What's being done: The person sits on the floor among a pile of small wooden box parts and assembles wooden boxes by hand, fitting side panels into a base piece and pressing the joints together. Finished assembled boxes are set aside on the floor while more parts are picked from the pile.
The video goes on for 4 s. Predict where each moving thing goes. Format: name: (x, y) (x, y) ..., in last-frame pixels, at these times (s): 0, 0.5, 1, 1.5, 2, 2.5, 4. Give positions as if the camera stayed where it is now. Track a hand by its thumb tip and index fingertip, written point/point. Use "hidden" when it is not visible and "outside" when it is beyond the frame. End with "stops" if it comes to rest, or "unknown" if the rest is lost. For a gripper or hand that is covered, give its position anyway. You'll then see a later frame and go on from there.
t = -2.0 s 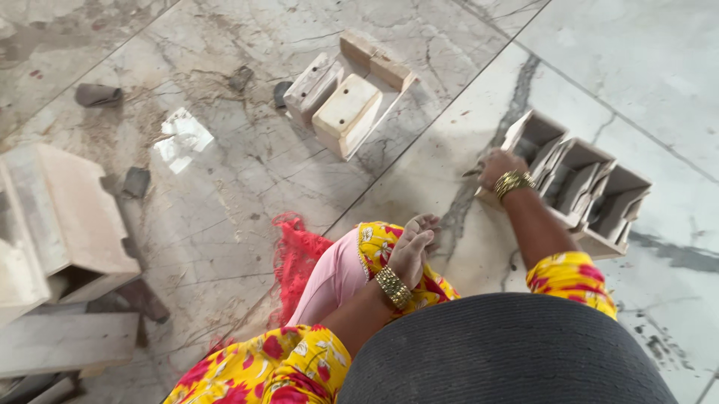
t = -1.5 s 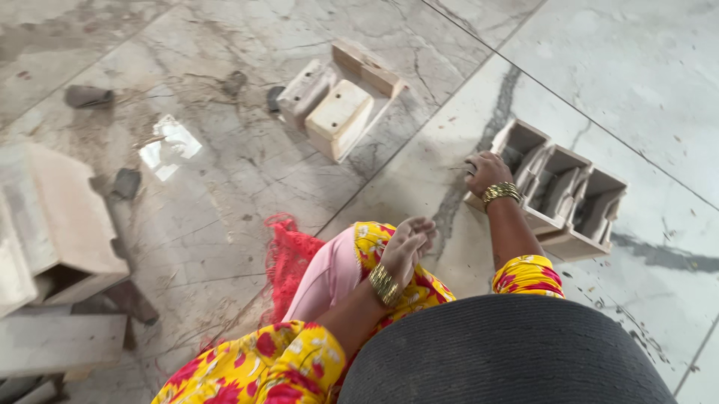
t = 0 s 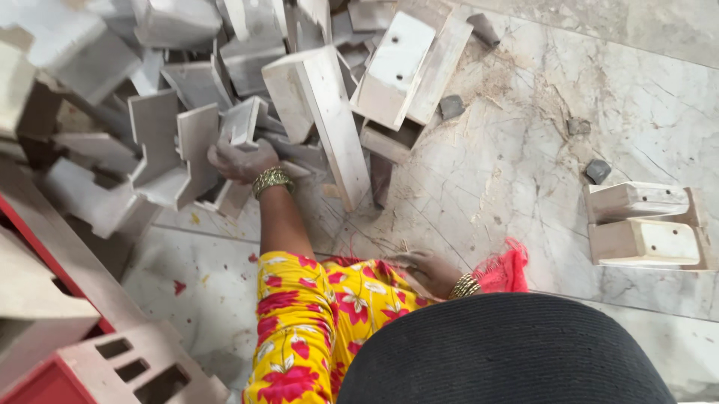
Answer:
small notched wooden box: (244, 123) (243, 130) (350, 140) (451, 236) (451, 250) (449, 237) (446, 230)
folded gray sandpaper piece: (399, 261) (398, 255) (437, 221) (469, 236) (516, 222) (455, 213) (431, 229)
left hand: (256, 138)/(225, 130) (241, 141)/(244, 132) (349, 151)/(340, 138) (430, 223)/(422, 203) (444, 264)/(440, 222) (442, 239)/(434, 234) (422, 261)/(423, 232)
right hand: (404, 271)/(391, 257) (406, 267)/(397, 250) (437, 243)/(432, 214) (473, 242)/(469, 223) (509, 222)/(532, 208) (444, 247)/(459, 215) (434, 242)/(450, 210)

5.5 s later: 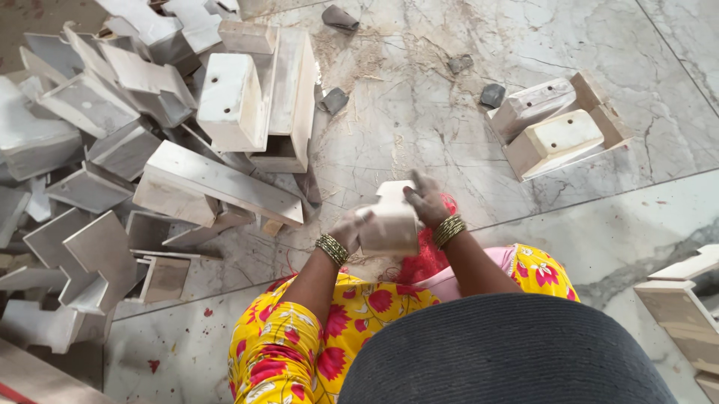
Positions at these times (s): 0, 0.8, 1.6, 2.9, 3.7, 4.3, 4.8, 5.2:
small notched wooden box: (390, 219) (387, 213) (380, 211) (383, 208) (384, 206) (387, 207) (386, 209) (387, 202)
left hand: (374, 213)/(382, 208) (354, 190)/(352, 197) (379, 206)/(349, 188) (382, 238)/(355, 184) (379, 234)/(356, 180) (380, 238)/(362, 183) (384, 238)/(361, 180) (377, 235)/(351, 176)
right hand: (408, 186)/(415, 167) (418, 191)/(422, 169) (413, 210)/(408, 178) (416, 208)/(406, 176) (429, 194)/(426, 174) (418, 205)/(407, 172) (415, 209)/(406, 173) (422, 203)/(424, 171)

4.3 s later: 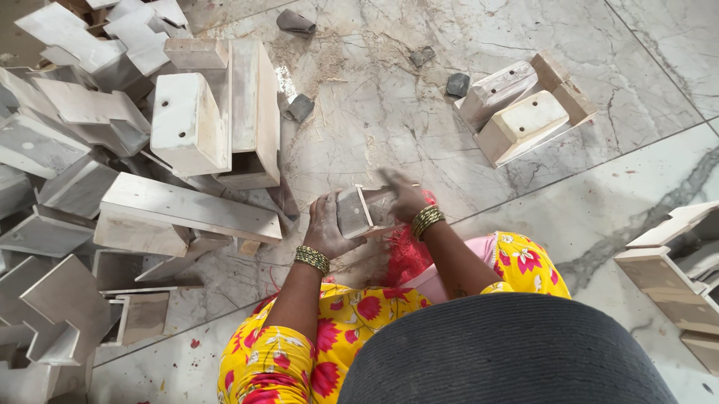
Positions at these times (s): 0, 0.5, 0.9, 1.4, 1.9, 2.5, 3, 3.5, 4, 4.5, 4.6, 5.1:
small notched wooden box: (367, 210) (366, 211) (367, 204) (362, 206) (358, 206) (345, 200) (338, 197) (349, 201) (358, 202) (351, 218) (352, 219) (342, 209)
folded gray sandpaper piece: (389, 177) (380, 184) (405, 181) (408, 188) (394, 187) (379, 183) (371, 188) (355, 201) (401, 181) (384, 192) (388, 190) (375, 184)
left hand: (363, 242)/(338, 189) (367, 241)/(337, 186) (360, 240)/(326, 183) (356, 238)/(326, 187) (355, 231)/(316, 184) (346, 224)/(305, 183) (346, 226)/(303, 187) (341, 216)/(296, 190) (349, 246)/(304, 190) (328, 204)/(306, 206) (317, 197)/(301, 205) (343, 211)/(302, 194)
right hand: (397, 204)/(383, 172) (395, 208)/(382, 172) (402, 201)/(400, 168) (395, 203)/(392, 177) (391, 205)/(381, 178) (394, 210)/(382, 176) (394, 211)/(376, 180) (382, 219)/(363, 190) (399, 208)/(402, 173) (388, 210)/(380, 177) (395, 209)/(387, 183) (374, 197)/(372, 176)

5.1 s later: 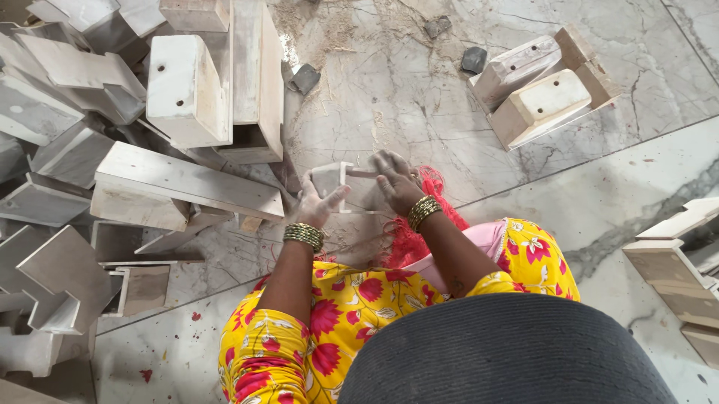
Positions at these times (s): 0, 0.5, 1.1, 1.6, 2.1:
right hand: (379, 176)/(378, 154) (381, 185)/(379, 150) (397, 194)/(386, 154) (395, 192)/(380, 153) (394, 190)/(377, 158)

